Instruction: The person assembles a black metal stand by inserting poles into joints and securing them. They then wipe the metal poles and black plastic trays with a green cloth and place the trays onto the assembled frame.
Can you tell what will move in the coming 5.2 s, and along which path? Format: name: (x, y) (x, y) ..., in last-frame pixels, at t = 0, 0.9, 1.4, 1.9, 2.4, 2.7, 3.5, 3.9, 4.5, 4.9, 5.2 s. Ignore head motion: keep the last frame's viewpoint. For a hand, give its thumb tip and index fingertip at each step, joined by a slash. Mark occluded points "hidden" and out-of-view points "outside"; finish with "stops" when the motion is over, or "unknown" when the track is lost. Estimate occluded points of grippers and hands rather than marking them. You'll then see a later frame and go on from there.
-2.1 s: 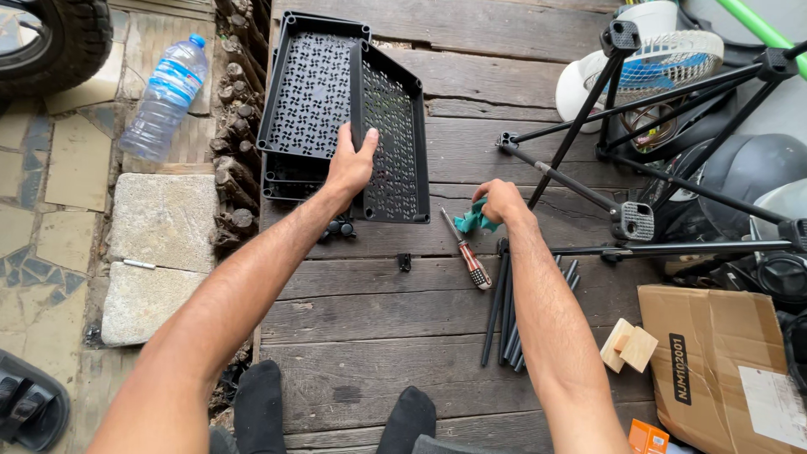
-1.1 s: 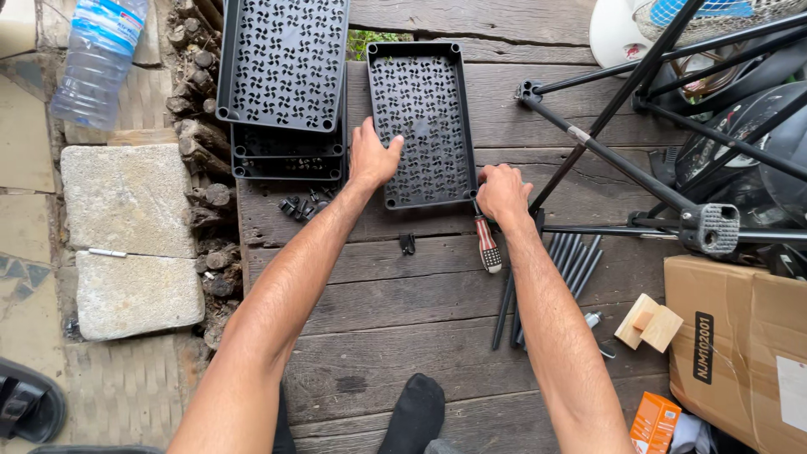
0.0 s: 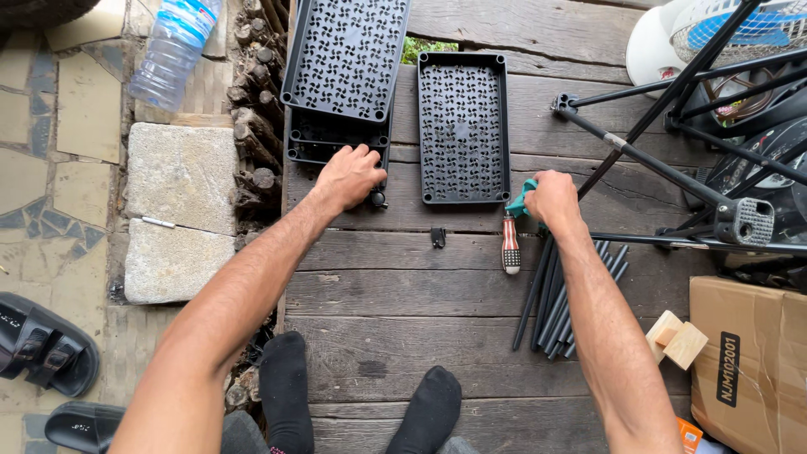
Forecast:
green cloth: (521, 199) (459, 197) (444, 168) (443, 180) (459, 172) (502, 158) (516, 129) (505, 155) (493, 158) (502, 100) (511, 127)
left hand: (368, 179)/(374, 178) (387, 187)/(386, 181) (430, 160)/(424, 142) (440, 167)/(440, 140) (465, 94)/(452, 170) (520, 93)/(497, 129) (514, 89)/(487, 106) (545, 175)/(497, 160) (472, 132)/(484, 112) (470, 132)/(482, 93) (470, 135)/(440, 121)
right hand: (533, 192)/(532, 183) (469, 190)/(460, 182) (452, 140)/(439, 141) (466, 121)/(444, 155) (492, 124)/(477, 135) (540, 91)/(501, 127) (531, 115)/(518, 94) (543, 76)/(503, 138) (542, 102)/(509, 163) (518, 120)/(484, 121) (508, 126)/(489, 125)

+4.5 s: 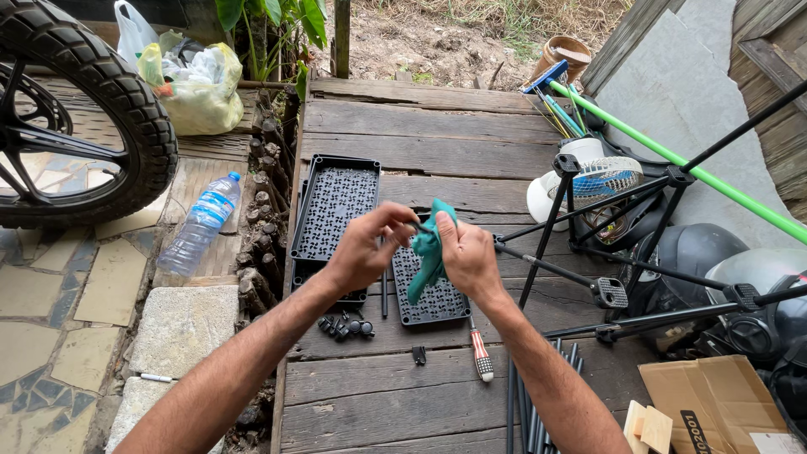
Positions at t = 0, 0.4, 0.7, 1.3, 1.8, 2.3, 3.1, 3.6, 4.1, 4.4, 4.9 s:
green cloth: (429, 246) (422, 217) (430, 227) (437, 217) (431, 232) (436, 237) (430, 248) (423, 248) (404, 249) (371, 276) (359, 306)
small caster pin with black plug: (420, 228) hidden hidden hidden hidden hidden hidden hidden (370, 239) hidden hidden
left hand: (413, 232)/(416, 223) (411, 232)/(412, 215) (413, 235)/(398, 231) (422, 234)/(421, 246) (412, 237)/(403, 239) (419, 238)/(411, 240) (413, 245)/(409, 242) (407, 246)/(409, 237) (365, 241)/(365, 238) (344, 241)/(344, 236) (334, 249)/(333, 244)
right hand: (442, 216)/(439, 249) (430, 223)/(418, 227) (427, 227)/(420, 228) (445, 218)/(439, 217) (428, 230)/(425, 230) (432, 230)/(425, 236) (432, 232)/(423, 243) (426, 238)/(421, 240) (400, 239)/(397, 237) (368, 274)/(364, 270) (360, 306)/(355, 296)

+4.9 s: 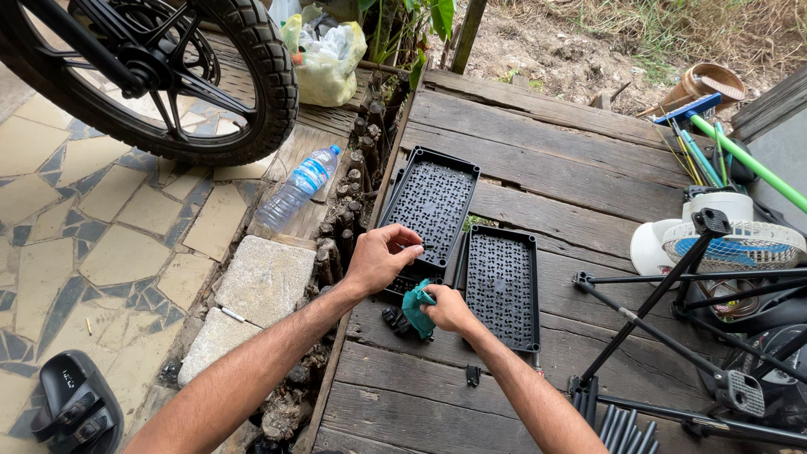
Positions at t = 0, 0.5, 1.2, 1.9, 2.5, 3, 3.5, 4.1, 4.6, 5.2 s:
black perforated plastic tray: (502, 289) (502, 289) (502, 289) (502, 289) (509, 276) (536, 257) (585, 221) (643, 219) (692, 247) (732, 299)
small caster pin with black plug: hidden hidden (450, 246) hidden hidden hidden hidden hidden hidden outside
left hand: (420, 249)/(419, 243) (414, 247)/(414, 242) (446, 256)/(443, 250) (481, 296)/(473, 285) (487, 305)/(473, 283) (503, 288)/(488, 272) (589, 211)/(545, 192) (591, 167)/(589, 121) (677, 132)/(682, 64) (714, 169)/(756, 76)
right hand: (422, 308)/(419, 298) (422, 290)/(424, 272) (460, 244)/(449, 247) (521, 271)/(521, 273) (532, 296)/(540, 298) (558, 273)/(567, 281) (581, 257)/(595, 264) (610, 255)/(606, 264) (787, 118)/outside outside

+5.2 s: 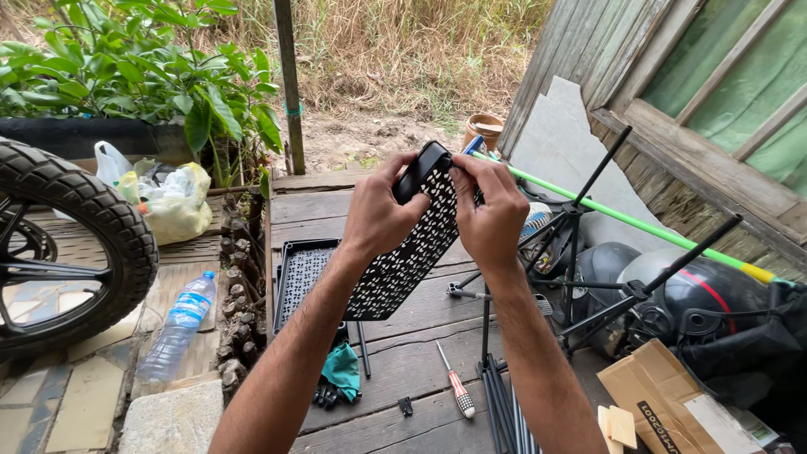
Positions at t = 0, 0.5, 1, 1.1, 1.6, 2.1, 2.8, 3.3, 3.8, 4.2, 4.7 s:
black perforated plastic tray: (403, 246) (395, 221) (384, 227) (384, 225) (392, 222) (414, 251) (421, 262) (422, 264) (424, 267) (426, 251) (396, 228)
small caster pin with black plug: (450, 160) (461, 158) hidden hidden hidden (463, 218) (461, 224) (461, 226) (449, 208) (380, 196) (311, 183)
left hand: (420, 196)/(416, 152) (449, 182)/(428, 162) (447, 184)/(428, 167) (448, 186)/(430, 167) (457, 200)/(438, 177) (452, 214)/(446, 192) (449, 222)/(442, 209) (449, 220)/(442, 210) (436, 200)/(430, 205) (351, 167)/(370, 186) (306, 190)/(325, 203)
right hand: (453, 169)/(458, 155) (458, 174)/(463, 163) (461, 175)/(468, 167) (462, 176)/(470, 170) (469, 190)/(470, 184) (478, 215)/(475, 178) (469, 219)/(467, 191) (472, 221)/(466, 195) (458, 209)/(459, 184) (461, 209)/(495, 164) (450, 242)/(448, 240)

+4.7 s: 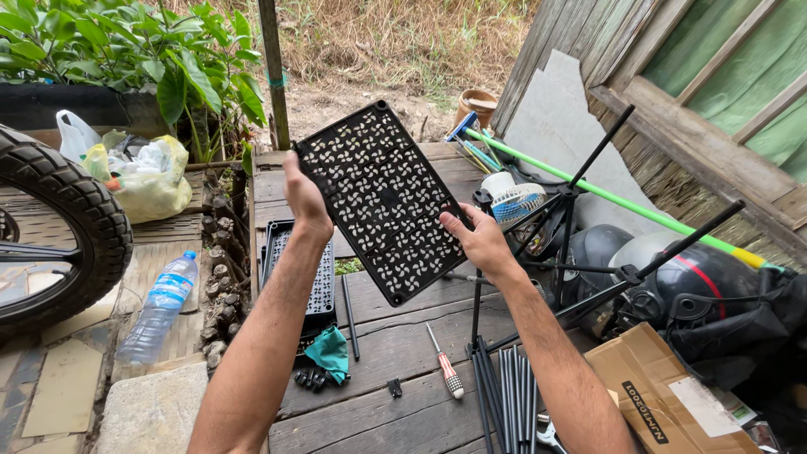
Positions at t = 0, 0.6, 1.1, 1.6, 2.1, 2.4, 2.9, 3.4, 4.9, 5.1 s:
black perforated plastic tray: (387, 199) (397, 215) (389, 262) (391, 265) stops
green cloth: (328, 353) (328, 353) (328, 353) (339, 327) (341, 326) (342, 329) (303, 326) (294, 354) (334, 311) (348, 307)
small caster pin with black plug: (296, 146) (363, 166) (360, 231) stops
left hand: (291, 154)/(312, 169) (364, 230)/(358, 241) (358, 316)/(344, 310) (336, 357)/(331, 327) (350, 358)/(344, 332) (339, 338)/(338, 335) (284, 332)/(287, 319) (283, 352)/(279, 350) (328, 299)/(332, 308) (342, 297)/(346, 301)
right hand: (443, 216)/(440, 213) (425, 234)/(421, 245) (412, 272)/(419, 278) (414, 285)/(422, 288) (414, 289)/(427, 286) (409, 292)/(420, 273) (344, 324)/(340, 323) (322, 359)/(315, 363) (344, 306)/(342, 302) (359, 298)/(356, 295)

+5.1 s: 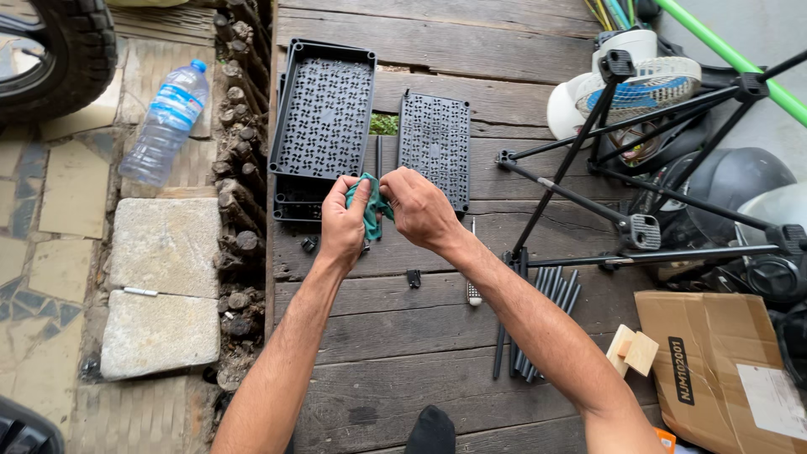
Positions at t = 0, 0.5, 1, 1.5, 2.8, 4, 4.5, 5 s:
green cloth: (369, 206) (422, 209) (434, 216) (451, 239) (488, 250) (430, 236) (429, 224) (428, 214)
small caster pin with black plug: hidden hidden (450, 218) hidden (508, 225) (496, 208) (471, 208) (463, 204)
left hand: (364, 182)/(369, 189) (423, 191)/(417, 194) (424, 189)/(432, 184) (447, 208)/(441, 229) (497, 236)/(499, 237) (427, 242)/(436, 234) (432, 234)/(454, 204) (432, 234)/(454, 202)
right hand: (387, 191)/(385, 186) (441, 189)/(442, 217) (456, 220)/(457, 211) (455, 235)/(456, 225) (504, 236)/(501, 216) (492, 205)/(493, 207) (473, 211)/(474, 201) (471, 207)/(467, 202)

